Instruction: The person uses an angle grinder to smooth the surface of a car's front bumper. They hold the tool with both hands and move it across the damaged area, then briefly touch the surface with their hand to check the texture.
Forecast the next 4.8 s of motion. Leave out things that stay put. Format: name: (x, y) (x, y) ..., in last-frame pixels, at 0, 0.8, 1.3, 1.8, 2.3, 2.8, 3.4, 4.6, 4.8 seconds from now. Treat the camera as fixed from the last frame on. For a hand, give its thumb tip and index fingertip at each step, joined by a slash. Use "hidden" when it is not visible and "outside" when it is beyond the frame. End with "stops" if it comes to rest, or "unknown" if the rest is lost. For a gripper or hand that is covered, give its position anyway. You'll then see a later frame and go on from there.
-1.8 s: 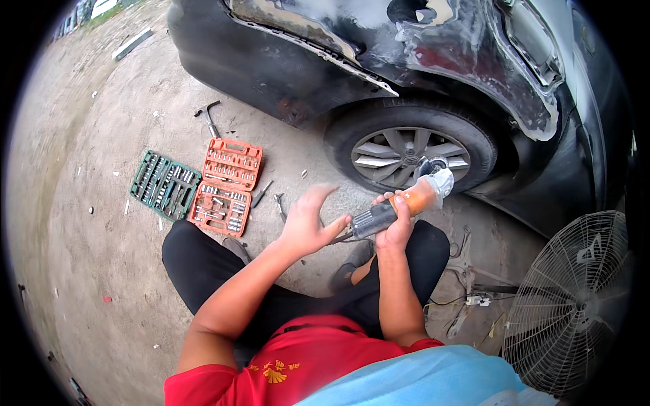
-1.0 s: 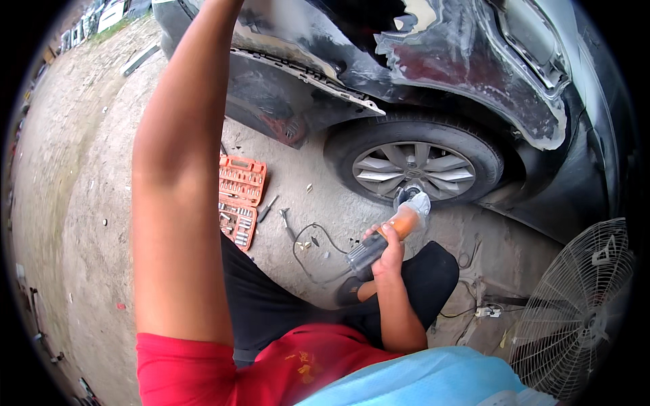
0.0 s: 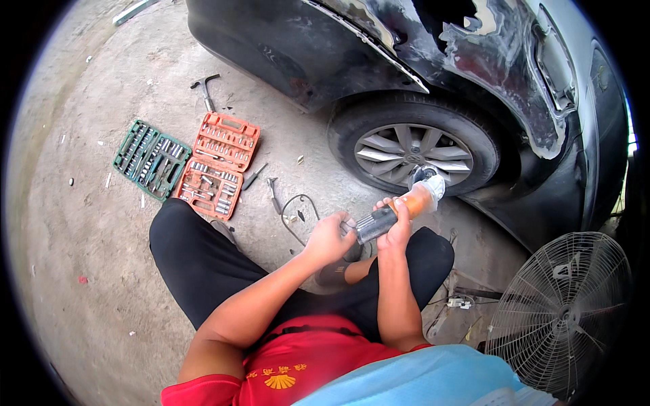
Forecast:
orange and gray angle grinder: (404, 207) (485, 167) (483, 123) (477, 104) (478, 102) (477, 101) (467, 90) (482, 106) (470, 92)
left hand: (352, 233)/(349, 226) (406, 196)/(401, 182) (467, 197)/(456, 168) (472, 186)/(465, 156) (471, 183)/(465, 159) (468, 182)/(464, 157) (462, 178)/(460, 154) (467, 184)/(464, 160) (464, 176)/(460, 153)
right hand: (397, 201)/(396, 199) (474, 159)/(477, 146) (464, 127)/(461, 119) (458, 105)/(456, 102) (460, 101)/(457, 99) (457, 98)/(456, 95) (449, 90)/(450, 91) (463, 100)/(459, 99) (452, 91)/(450, 91)

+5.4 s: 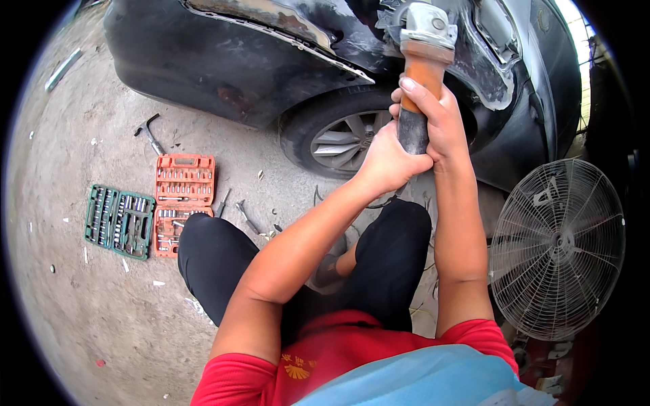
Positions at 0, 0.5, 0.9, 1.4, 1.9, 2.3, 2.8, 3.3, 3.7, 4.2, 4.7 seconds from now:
orange and gray angle grinder: (422, 79) (429, 84) (426, 86) (429, 89) (424, 81) (426, 87) (410, 78) (414, 81) (408, 85) (417, 92) (411, 82)
right hand: (406, 81)/(403, 81) (410, 85)/(408, 86) (409, 89)/(406, 86) (411, 91)/(407, 89) (406, 84)/(403, 84) (406, 91)/(404, 89) (393, 86)/(392, 85) (399, 87)/(396, 88) (392, 94)/(390, 91) (399, 96)/(396, 95) (392, 88)/(391, 87)

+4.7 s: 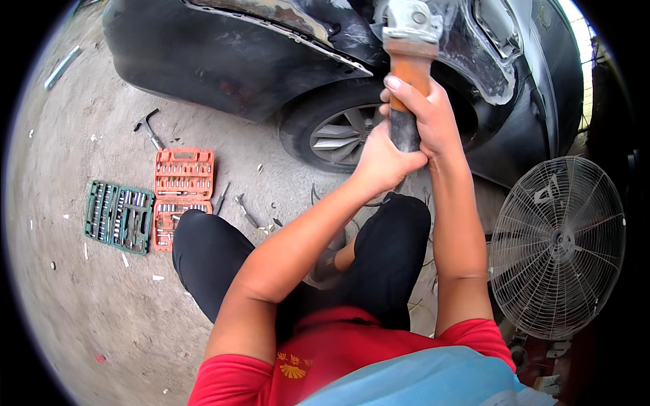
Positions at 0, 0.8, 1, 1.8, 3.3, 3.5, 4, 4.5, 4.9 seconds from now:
orange and gray angle grinder: (409, 74) (418, 65) (401, 58) (403, 61) (421, 60) (421, 58) (430, 65) (430, 66) (428, 61)
left hand: (426, 152)/(417, 133) (429, 148)/(419, 127) (426, 142)/(415, 119) (419, 143)/(413, 126) (416, 142)/(411, 128) (422, 143)/(414, 128) (426, 147)/(419, 133) (428, 145)/(418, 129) (431, 143)/(419, 127)
right hand: (389, 80)/(388, 80) (396, 68)/(394, 70) (387, 62)/(387, 63) (387, 63)/(386, 66) (405, 56)/(395, 61) (409, 55)/(398, 59) (417, 60)/(405, 64) (416, 61)/(406, 64) (412, 56)/(404, 59)

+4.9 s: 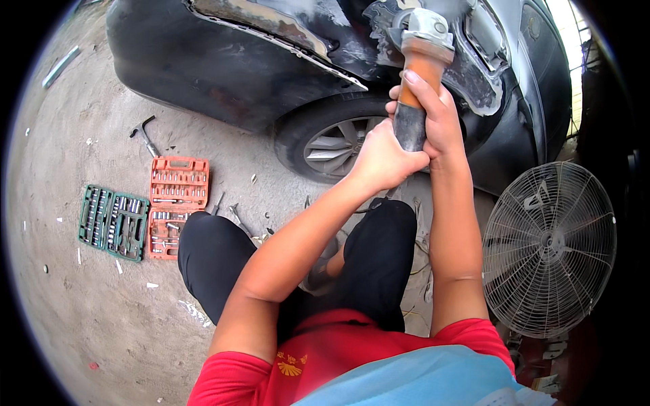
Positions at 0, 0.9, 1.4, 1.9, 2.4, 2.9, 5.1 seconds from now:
orange and gray angle grinder: (421, 77) (434, 85) (435, 80) (416, 77) (409, 69) (413, 63) (442, 67)
left hand: (422, 154)/(411, 139) (431, 158)/(416, 142) (433, 155)/(418, 140) (417, 156)/(407, 140) (418, 150)/(411, 134) (420, 148)/(414, 133) (446, 146)/(443, 135)
right hand: (407, 73)/(399, 75) (422, 79)/(413, 82) (426, 74)/(415, 76) (400, 74)/(394, 77) (396, 68)/(391, 73) (402, 61)/(396, 66) (430, 60)/(424, 66)

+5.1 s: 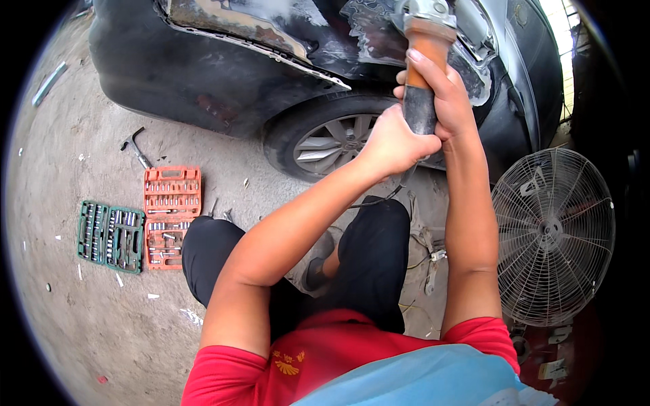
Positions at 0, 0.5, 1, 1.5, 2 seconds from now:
orange and gray angle grinder: (426, 61) (421, 48) (414, 43) (425, 60) (427, 67)
left hand: (434, 141)/(430, 129) (433, 134)/(430, 123) (428, 128)/(425, 116) (431, 142)/(428, 131) (431, 146)/(425, 135)
right hand: (412, 55)/(407, 61) (407, 43)/(400, 51) (400, 39)/(393, 46) (414, 53)/(406, 63) (417, 62)/(408, 68)

